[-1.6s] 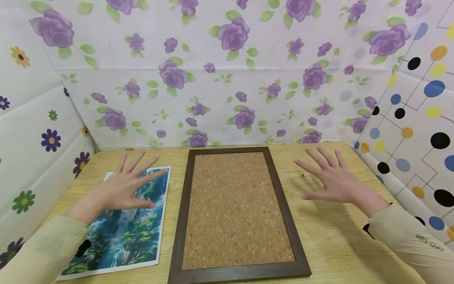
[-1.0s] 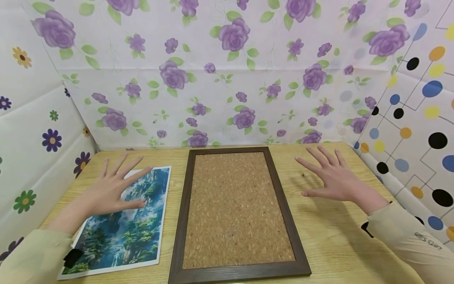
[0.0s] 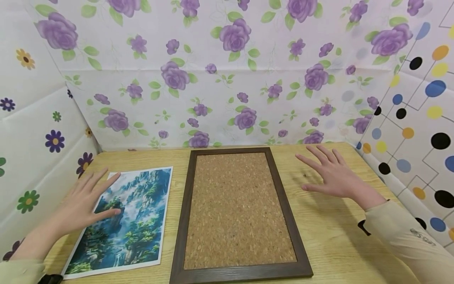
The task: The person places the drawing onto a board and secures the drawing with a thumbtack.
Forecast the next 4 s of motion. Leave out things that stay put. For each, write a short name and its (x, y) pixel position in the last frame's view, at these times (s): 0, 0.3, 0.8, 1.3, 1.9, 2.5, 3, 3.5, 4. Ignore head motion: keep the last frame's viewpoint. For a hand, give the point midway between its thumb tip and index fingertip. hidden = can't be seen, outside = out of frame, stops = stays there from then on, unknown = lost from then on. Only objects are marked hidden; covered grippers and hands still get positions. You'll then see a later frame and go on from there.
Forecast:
left hand: (120, 191) (120, 194) (115, 196) (105, 199) (103, 205) (103, 211) (100, 211) (99, 211) (101, 206)

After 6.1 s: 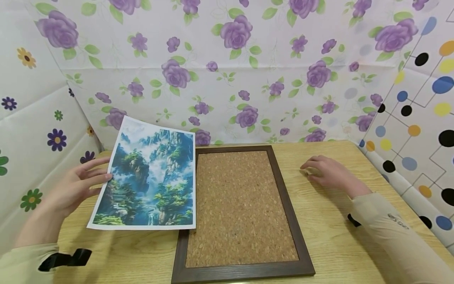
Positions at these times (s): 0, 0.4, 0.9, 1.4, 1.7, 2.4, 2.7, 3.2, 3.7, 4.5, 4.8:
landscape drawing: (153, 175) (173, 176) (185, 173) (198, 173) (210, 178) (232, 193) (235, 195) (236, 197) stops
left hand: (113, 168) (134, 166) (147, 164) (160, 165) (172, 169) (195, 178) (198, 180) (199, 183) (198, 189) stops

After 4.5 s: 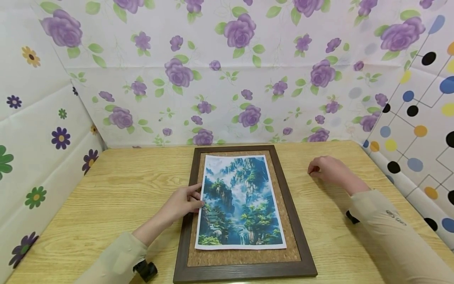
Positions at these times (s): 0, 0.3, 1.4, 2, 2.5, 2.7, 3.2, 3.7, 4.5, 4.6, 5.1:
small metal thumbtack: hidden hidden hidden (305, 170) (282, 155) (276, 152) (259, 149) (246, 150) (235, 156) stops
right hand: (306, 174) (306, 174) (305, 174) (301, 169) (279, 156) (272, 153) (256, 150) (243, 150) (233, 155) stops

